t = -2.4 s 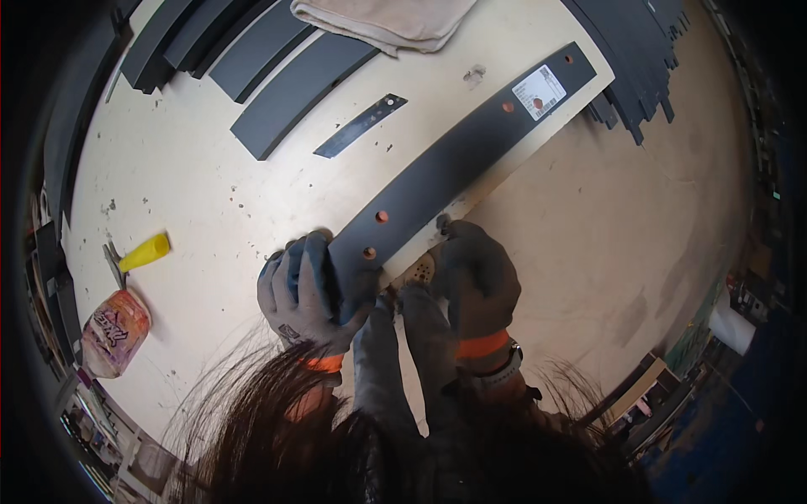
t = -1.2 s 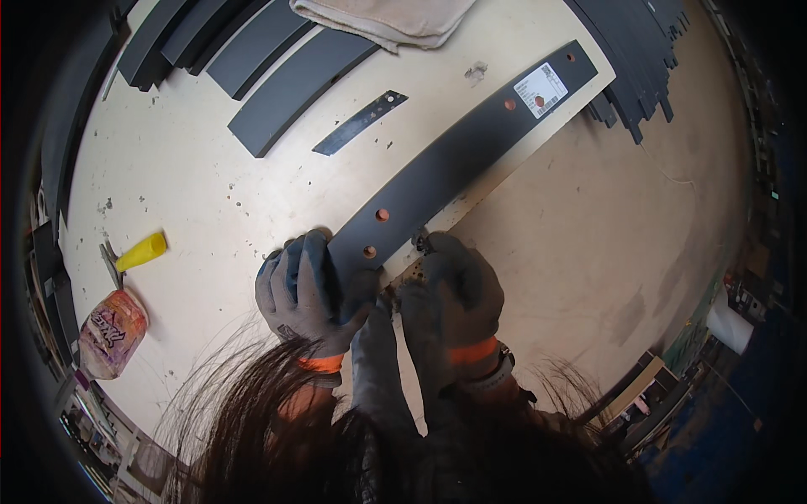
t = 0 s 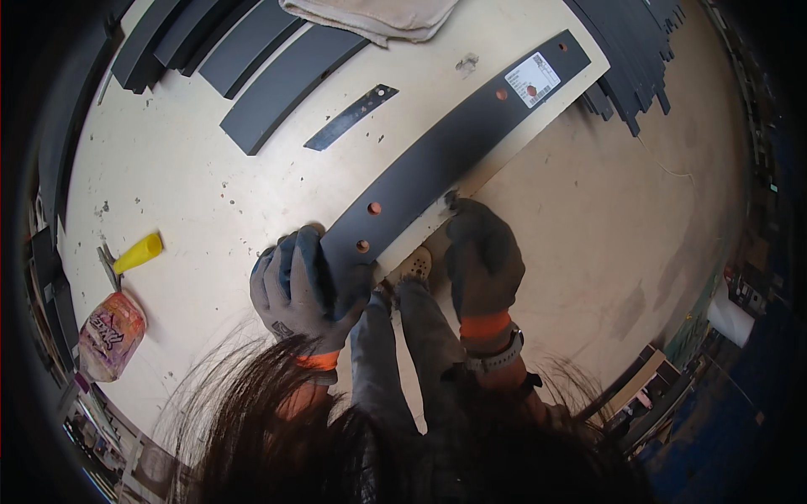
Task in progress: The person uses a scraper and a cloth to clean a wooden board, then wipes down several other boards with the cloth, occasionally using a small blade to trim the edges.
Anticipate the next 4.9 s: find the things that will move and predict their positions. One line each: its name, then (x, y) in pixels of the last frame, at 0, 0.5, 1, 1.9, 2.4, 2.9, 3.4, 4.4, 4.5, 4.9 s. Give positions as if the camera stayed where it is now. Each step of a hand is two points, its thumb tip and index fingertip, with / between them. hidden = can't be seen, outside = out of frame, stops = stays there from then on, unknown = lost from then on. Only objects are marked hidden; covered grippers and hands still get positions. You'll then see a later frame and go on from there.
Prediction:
small metal trimming blade: (451, 199) (434, 218) (427, 224) (458, 197) (411, 231) (418, 228) (428, 221) (436, 214) (431, 218) (411, 238)
right hand: (454, 239)/(462, 211) (445, 243)/(452, 219) (436, 255)/(445, 224) (463, 232)/(470, 205) (424, 256)/(430, 228) (435, 254)/(442, 227) (437, 252)/(448, 222) (443, 249)/(456, 213) (435, 250)/(451, 213) (410, 274)/(424, 232)

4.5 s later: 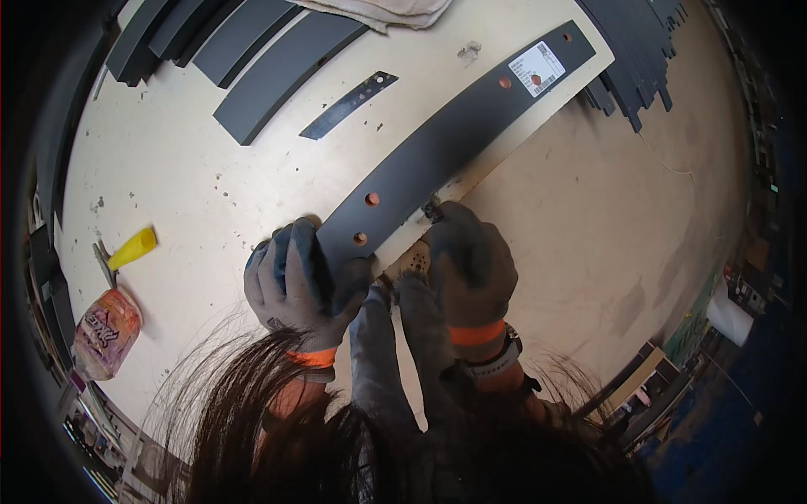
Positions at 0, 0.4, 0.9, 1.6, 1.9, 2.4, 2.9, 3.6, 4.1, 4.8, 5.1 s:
dark gray board with holes and a white label: (439, 149) (440, 147) (439, 152) (442, 150) (438, 146) (443, 173) stops
small metal trimming blade: (431, 210) (411, 231) (413, 233) (434, 213) (399, 237) (337, 293) (287, 340) (241, 270) hidden hidden hidden
long dark spotted snap-off blade: (348, 105) (348, 105) (348, 105) (348, 105) (348, 105) (348, 105) (329, 139) (256, 186) (234, 278) (344, 333) (403, 356)
left hand: (354, 265)/(305, 223) (360, 268)/(304, 217) (359, 268)/(307, 221) (362, 261)/(311, 219) (356, 265)/(306, 218) (264, 290)/(284, 277) (296, 334)/(274, 312) (251, 277)/(229, 229) (273, 327)/(252, 269) (359, 389)/(338, 354) (380, 372)/(374, 337)
right hand: (436, 243)/(452, 206) (410, 269)/(424, 225) (417, 269)/(429, 228) (432, 250)/(447, 212) (407, 272)/(405, 235) (303, 357)/(283, 307) (370, 152)/(350, 110) (302, 205)/(294, 182) (494, 272)/(496, 244) (361, 354)/(350, 352) (437, 362)/(428, 352)

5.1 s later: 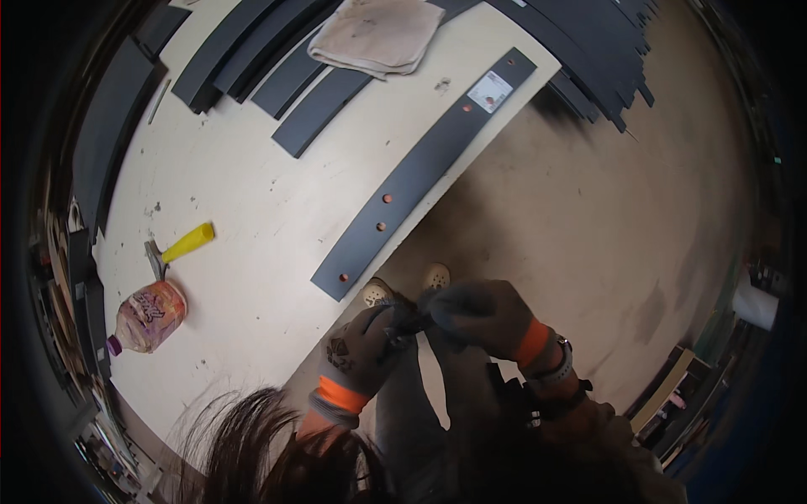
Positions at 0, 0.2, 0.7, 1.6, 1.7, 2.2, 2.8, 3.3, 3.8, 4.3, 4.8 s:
dark gray board with holes and a white label: (421, 166) (421, 166) (421, 166) (420, 163) (420, 164) (416, 162) (439, 162) (430, 159) (419, 164) (407, 154) (400, 154)
small metal trimming blade: hidden hidden hidden (327, 287) (327, 291) (324, 297) (336, 291) (322, 288) (323, 288) (321, 269) (335, 274)
long dark spotted snap-off blade: (414, 311) (441, 312) (448, 282) (426, 180) (433, 174) (426, 182) (458, 191) (393, 226) (455, 176) (463, 198) (264, 183)
left hand: (397, 341)/(392, 308) (423, 334)/(426, 304) (425, 299)/(429, 301) (357, 281)/(326, 264) (358, 280)/(328, 265) (358, 278)/(334, 265) (370, 305)/(354, 290) (349, 300)/(343, 292) (354, 300)/(343, 297) (353, 280)/(319, 258) (361, 285)/(322, 257)
right hand: (441, 313)/(435, 311) (469, 300)/(461, 297) (473, 279)/(466, 262) (443, 203)/(445, 194) (443, 203)/(446, 191) (442, 207)/(441, 192) (470, 210)/(460, 207) (418, 247)/(421, 223) (449, 209)/(444, 197) (470, 227)/(455, 211) (399, 35)/(464, 29)

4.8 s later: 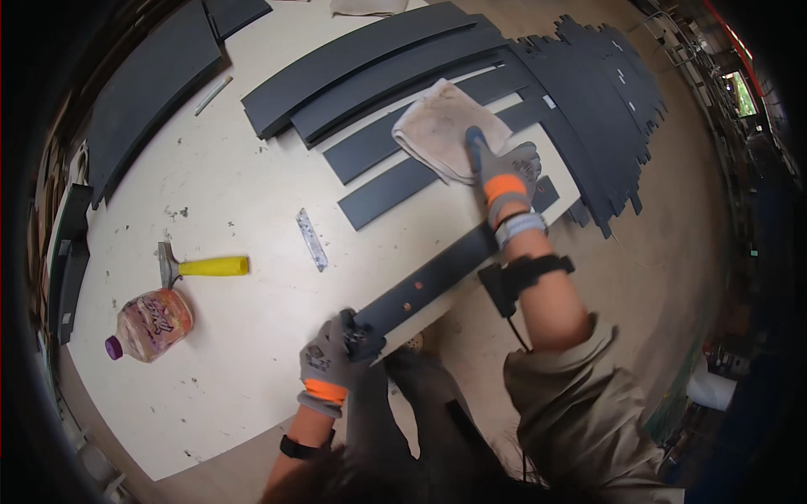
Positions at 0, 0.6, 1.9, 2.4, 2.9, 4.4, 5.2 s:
dark gray board with holes and a white label: (454, 261) (441, 272) (454, 272) (447, 276) (447, 276) (473, 265) (453, 267)
small metal trimming blade: (356, 335) (325, 342) hidden hidden (221, 386) (347, 323) (318, 318)
folded beige cloth: (449, 130) (476, 239) (499, 223) (317, 425) (252, 420) (226, 368) (226, 368)
yellow-handled scraper: (199, 267) (199, 267) (199, 267) (199, 267) (199, 267) (417, 337) (372, 324)
left hand: (377, 349)/(345, 317) (352, 350)/(315, 320) (345, 332)/(327, 316) (296, 392)/(301, 373) (239, 389)/(244, 388) (352, 344)/(340, 304) (354, 333)/(352, 323)
right hand: (468, 141)/(517, 148) (452, 267)/(461, 235) (456, 273)/(471, 247) (324, 413)/(336, 387) (279, 415)/(307, 389) (389, 336)/(398, 341) (370, 323)/(380, 334)

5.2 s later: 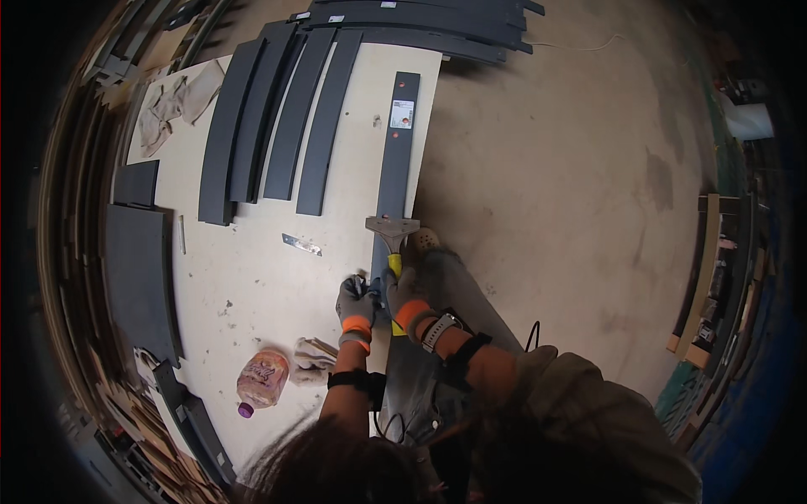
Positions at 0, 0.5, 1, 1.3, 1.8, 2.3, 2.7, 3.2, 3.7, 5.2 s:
dark gray board with holes and a white label: (395, 179) (385, 186) (403, 173) (404, 171) (399, 176) (402, 177) (403, 177) (399, 177) (393, 177) (395, 159)
yellow-handled scraper: (395, 258) (383, 262) (393, 237) (394, 230) (392, 250) (383, 252) (389, 247) (384, 237) (400, 199) (310, 313)
left hand: (389, 274)/(382, 269) (370, 285)/(365, 281) (376, 278)/(368, 273) (377, 275)/(371, 274) (374, 278)/(370, 277) (375, 278)/(371, 278) (374, 282)/(367, 276) (368, 280)/(365, 278) (374, 278)/(367, 278) (325, 311)/(322, 313)
right hand: (397, 259)/(413, 261) (381, 271)/(398, 272) (393, 281)/(395, 256) (391, 275)/(395, 252) (382, 258)/(398, 254) (370, 264)/(389, 270) (374, 258)/(388, 264) (377, 253)/(383, 257) (385, 214)/(400, 217) (388, 230)/(372, 202)

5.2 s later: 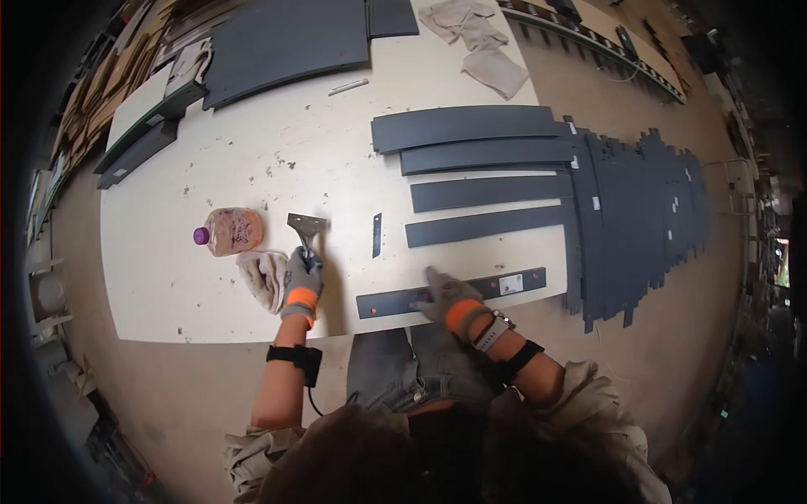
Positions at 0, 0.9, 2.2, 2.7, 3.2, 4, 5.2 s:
dark gray board with holes and a white label: (473, 291) (451, 290) (499, 242) (490, 259) (489, 264) (456, 268) (487, 314)
folded beige cloth: (264, 278) (264, 278) (264, 278) (264, 278) (264, 278) (240, 298) (306, 300)
plain dark gray board: (488, 192) (488, 192) (488, 192) (505, 201) (491, 213) stops
left hand: (314, 260)/(310, 256) (380, 302)/(378, 262) (433, 250)/(397, 223) (474, 241)/(458, 204) (464, 247)/(444, 229) (220, 299)/(229, 287) (210, 235)/(218, 228)
right hand: (414, 307)/(430, 280) (467, 303)/(475, 273) (553, 219)/(570, 211) (531, 240)/(559, 219) (500, 272)/(516, 238) (471, 261)/(481, 238) (355, 268)/(302, 250)

